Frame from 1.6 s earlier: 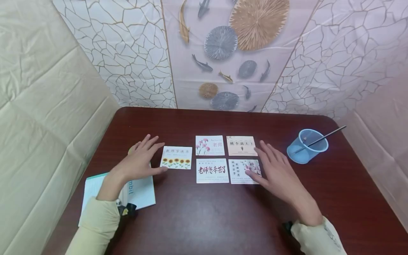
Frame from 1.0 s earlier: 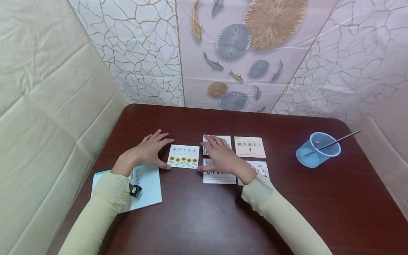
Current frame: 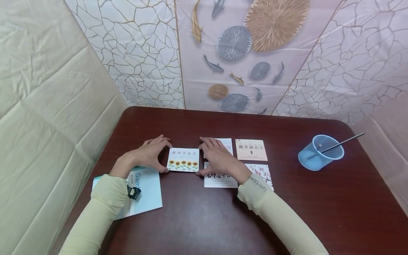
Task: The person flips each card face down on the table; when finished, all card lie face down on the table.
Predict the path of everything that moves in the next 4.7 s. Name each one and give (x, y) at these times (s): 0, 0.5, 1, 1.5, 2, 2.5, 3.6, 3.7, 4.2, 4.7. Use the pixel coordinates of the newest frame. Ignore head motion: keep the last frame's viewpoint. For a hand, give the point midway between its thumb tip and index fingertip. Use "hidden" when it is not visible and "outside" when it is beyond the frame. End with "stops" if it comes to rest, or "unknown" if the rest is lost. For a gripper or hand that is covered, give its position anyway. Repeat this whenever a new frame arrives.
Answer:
sunflower greeting card: (184, 160) (185, 158) (190, 147) (184, 151) (183, 159) (185, 162) stops
left hand: (176, 158) (200, 157) (194, 142) (175, 147) (175, 156) (182, 149) (212, 146) (212, 145) (213, 143) (223, 146)
right hand: (202, 160) (201, 157) (199, 155) (201, 155) (201, 158) (220, 150) (236, 146) (236, 146) (237, 147) (232, 146)

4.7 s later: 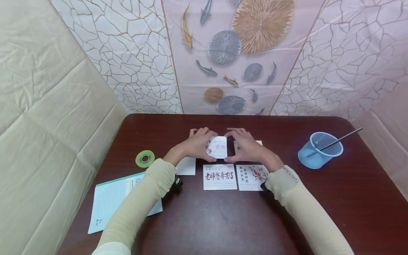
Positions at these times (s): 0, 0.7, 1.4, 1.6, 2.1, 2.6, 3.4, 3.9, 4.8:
left hand: (220, 148) (225, 147) (226, 136) (221, 133) (211, 139) (210, 149) (210, 149) (238, 147) (243, 147)
right hand: (228, 148) (227, 147) (223, 146) (223, 147) (231, 149) (234, 149) (237, 147) (264, 147) (265, 147)

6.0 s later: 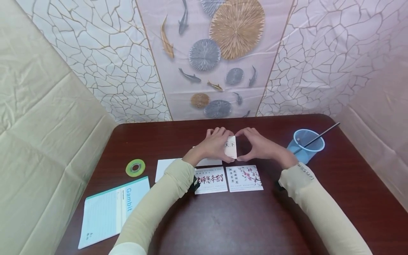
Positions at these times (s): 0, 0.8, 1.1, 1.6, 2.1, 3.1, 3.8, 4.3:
beige calligraphy greeting card: (229, 147) (235, 140) (235, 146) (237, 151) stops
left hand: (237, 148) (236, 132) (227, 142) (229, 151) (229, 151) (232, 169) (234, 178) (236, 176)
right hand: (241, 147) (239, 148) (247, 150) (250, 150) (251, 150) (258, 171) (259, 174) (260, 175)

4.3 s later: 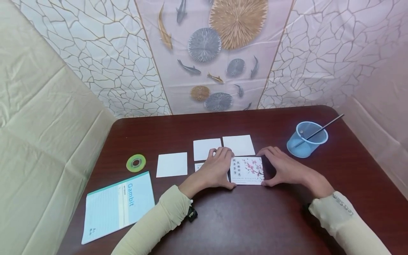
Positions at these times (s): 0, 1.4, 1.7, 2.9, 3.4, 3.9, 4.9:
left hand: (238, 170) (254, 163) (250, 155) (237, 170) (217, 170) (206, 175) (213, 177)
right hand: (262, 169) (251, 166) (248, 167) (261, 170) (247, 167) (224, 171) (225, 175)

